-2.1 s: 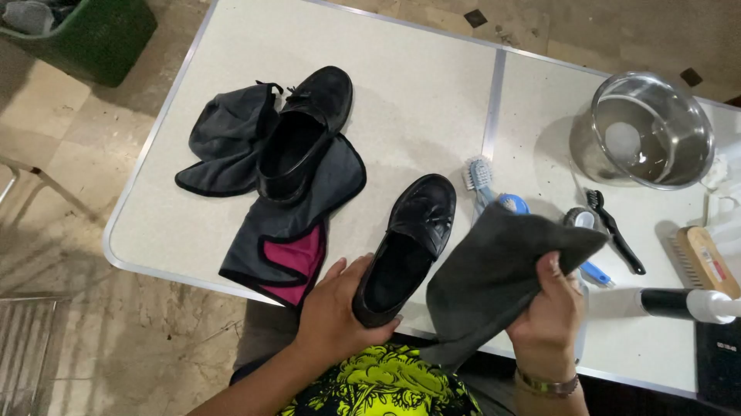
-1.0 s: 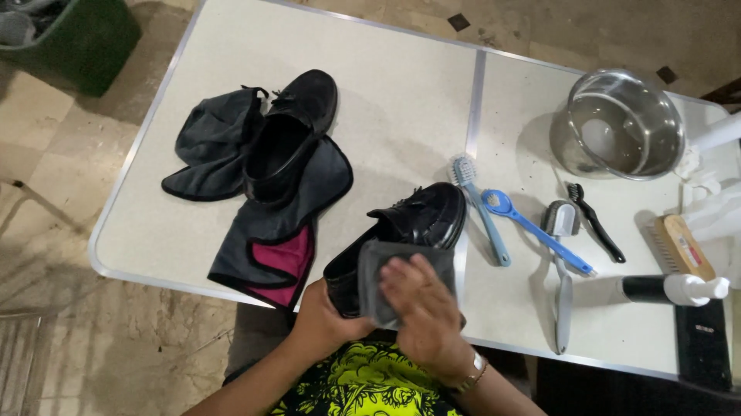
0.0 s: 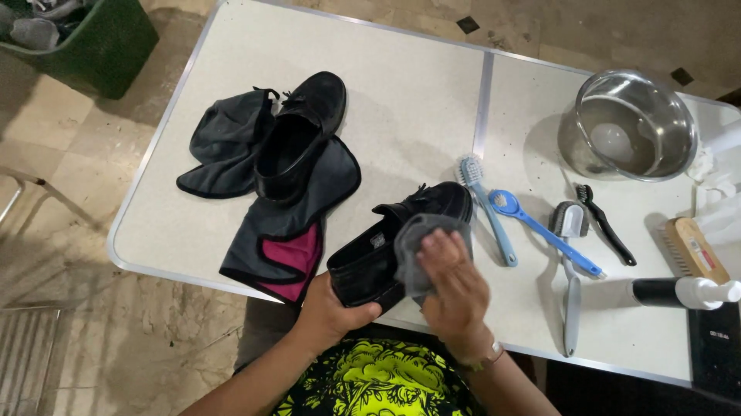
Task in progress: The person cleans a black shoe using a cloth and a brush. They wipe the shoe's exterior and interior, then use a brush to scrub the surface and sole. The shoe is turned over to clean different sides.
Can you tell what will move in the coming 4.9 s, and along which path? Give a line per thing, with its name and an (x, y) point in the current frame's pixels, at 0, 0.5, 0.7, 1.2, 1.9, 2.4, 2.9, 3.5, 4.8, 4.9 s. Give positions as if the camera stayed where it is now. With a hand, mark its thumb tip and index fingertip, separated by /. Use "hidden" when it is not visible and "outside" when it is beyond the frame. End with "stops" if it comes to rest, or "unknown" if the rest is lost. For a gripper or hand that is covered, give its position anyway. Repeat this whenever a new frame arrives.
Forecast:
black tassel loafer: (391, 246) (387, 240) (386, 248) (364, 300) (360, 312) (334, 321) (338, 322) (344, 325) (364, 330) (364, 331)
gray cleaning cloth: (428, 248) (421, 256) (444, 226) (457, 234) (475, 304) (431, 322) (396, 302) (394, 300) (418, 302) (426, 312)
left hand: (380, 306)/(369, 281) (369, 301)/(360, 274) (363, 305)/(355, 280) (305, 373)/(306, 308) (252, 310)/(306, 255) (228, 299)/(303, 258) (254, 289)/(337, 265) (268, 277)/(333, 261) (293, 266)/(346, 261) (291, 266)/(343, 258)
right hand: (424, 265)/(422, 251) (436, 282)/(408, 265) (470, 248)/(451, 211) (462, 253)/(463, 255) (471, 313)/(452, 290) (423, 328)/(405, 303) (386, 308)/(365, 284) (394, 313)/(401, 328) (420, 328)/(400, 316) (433, 353)/(425, 347)

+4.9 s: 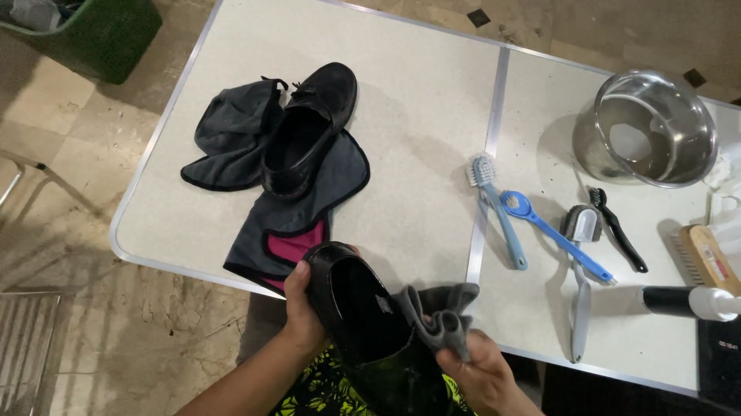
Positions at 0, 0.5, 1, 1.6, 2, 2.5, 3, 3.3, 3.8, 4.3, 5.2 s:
black tassel loafer: (374, 330) (383, 325) (407, 327) (413, 325) (428, 327) (424, 346) (425, 329) (419, 316) (398, 328) (385, 340) (339, 359)
gray cleaning cloth: (438, 313) (456, 327) (426, 260) (431, 250) (438, 265) (419, 246) (415, 249) (446, 223) (454, 302) (460, 345) (450, 339)
left hand: (301, 262)/(354, 255) (312, 254)/(364, 247) (355, 250)/(403, 252) (355, 242)/(400, 231) (393, 233)/(413, 245) (381, 227)/(420, 244) (380, 222)/(423, 240) (372, 236)/(413, 250) (332, 246)/(381, 258) (308, 270)/(357, 258) (237, 395)/(292, 317)
right hand: (444, 355)/(436, 349) (455, 347)/(447, 321) (429, 273)/(399, 243) (448, 262)/(413, 244) (438, 263)/(410, 256) (440, 301)/(396, 276) (418, 247)/(393, 239) (454, 243)/(450, 249) (454, 322)/(435, 305) (460, 382)/(467, 404) (427, 381)/(418, 354)

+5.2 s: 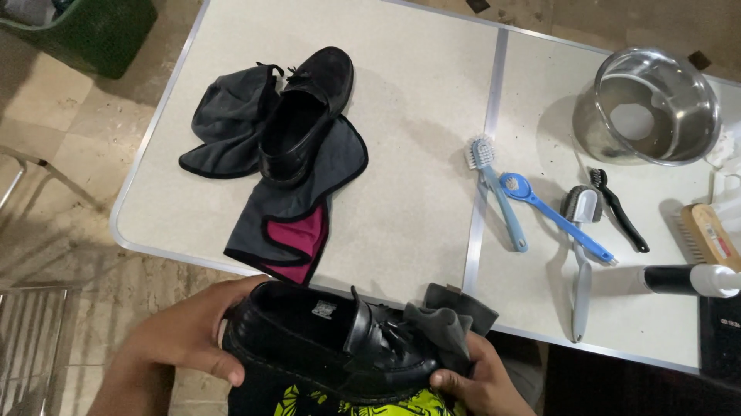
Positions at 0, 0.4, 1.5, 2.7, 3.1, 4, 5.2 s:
black tassel loafer: (338, 343) (334, 353) (387, 244) (382, 261) (398, 266) (340, 373) (326, 370)
gray cleaning cloth: (449, 324) (449, 319) (410, 280) (417, 287) (401, 334) (436, 360) (431, 347)
left hand: (237, 376)/(291, 302) (278, 391)/(293, 312) (359, 323)/(334, 257) (332, 304)/(339, 268) (338, 304)/(338, 290) (279, 373)/(325, 305) (254, 350)/(298, 305)
right hand: (426, 364)/(418, 339) (434, 351)/(435, 335) (384, 318)/(379, 286) (399, 320)/(401, 281) (387, 396)/(372, 351) (418, 358)/(389, 355) (458, 367)/(425, 364)

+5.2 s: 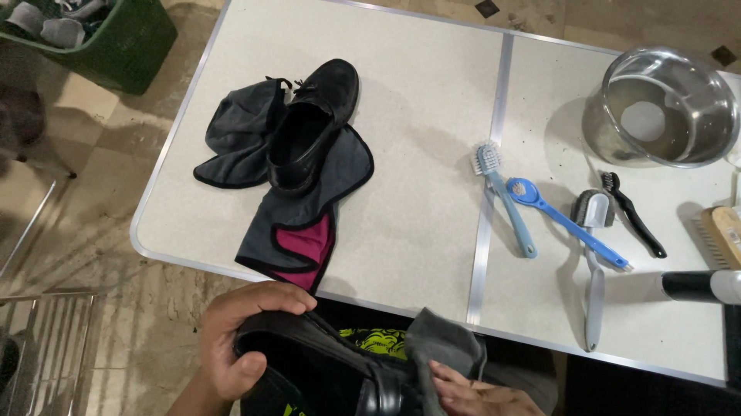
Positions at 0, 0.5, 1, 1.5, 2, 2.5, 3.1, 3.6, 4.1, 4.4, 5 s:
black tassel loafer: (330, 372) (342, 363) (372, 347) (403, 346) (399, 344) (395, 341) (409, 341) stops
gray cleaning cloth: (442, 352) (436, 365) (428, 321) (435, 234) (420, 293) (456, 356) (463, 346) (462, 342) stops
left hand: (260, 351)/(304, 308) (290, 346)/(341, 302) (330, 302)/(369, 266) (355, 302)/(387, 264) (354, 287)/(382, 269) (358, 289)/(387, 271) (386, 282)/(407, 263) (386, 279)/(400, 265) (375, 274)/(395, 263) stops
right hand: (469, 373)/(436, 370) (474, 407)/(422, 370) (416, 315)/(401, 297) (420, 226)/(415, 232) (422, 296)/(409, 279) (464, 378)/(440, 378) (483, 405)/(476, 409) (489, 406)/(466, 402) (491, 409)/(473, 408) (496, 411)/outside (491, 414)/(474, 415)

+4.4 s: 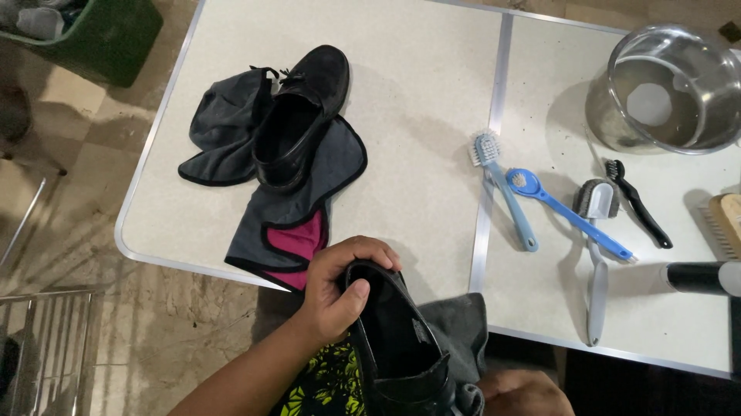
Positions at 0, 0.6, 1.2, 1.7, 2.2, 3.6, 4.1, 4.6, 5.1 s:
black tassel loafer: (401, 347) (399, 345) (374, 326) (387, 332) (388, 324) stops
gray cleaning cloth: (460, 343) (460, 343) (444, 355) (426, 271) (421, 239) (423, 335) (417, 291) (431, 331) (431, 303)
left hand: (367, 278)/(389, 264) (366, 276)/(388, 262) (357, 239)/(390, 230) (367, 242)/(415, 215) (369, 234)/(419, 213) (368, 243)/(404, 253) (372, 242)/(407, 246) (375, 242)/(408, 251) (378, 242)/(413, 251)
right hand: outside outside (450, 384)/(433, 365) (430, 269)/(420, 264) (427, 230)/(419, 227) (427, 333)/(417, 334) (423, 276)/(410, 275) (429, 322)/(424, 322) (437, 298)/(417, 288)

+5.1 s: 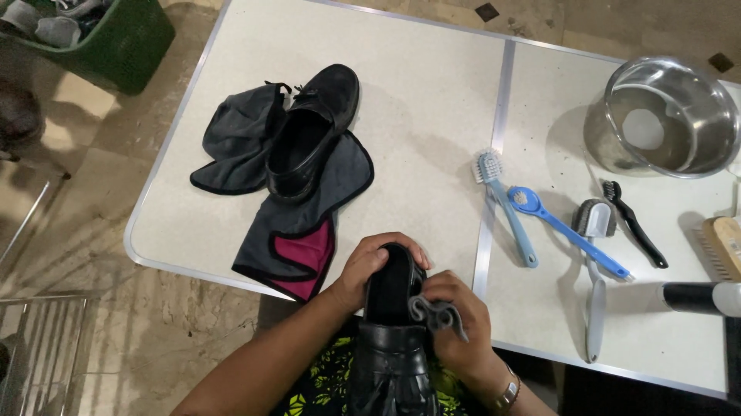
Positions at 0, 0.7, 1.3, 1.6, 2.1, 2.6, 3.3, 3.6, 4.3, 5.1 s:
gray cleaning cloth: (438, 314) (432, 327) (439, 280) (435, 340) (452, 351) (449, 336) (450, 361) (449, 335) (446, 348) (449, 336)
right hand: (443, 310)/(425, 299) (446, 321)/(420, 315) (450, 288)/(435, 271) (436, 325)/(421, 329) (427, 364)/(445, 357) (448, 403)/(437, 405) (460, 377)/(440, 363) (453, 407)/(445, 410) (439, 344)/(432, 339) (429, 376)/(434, 376)

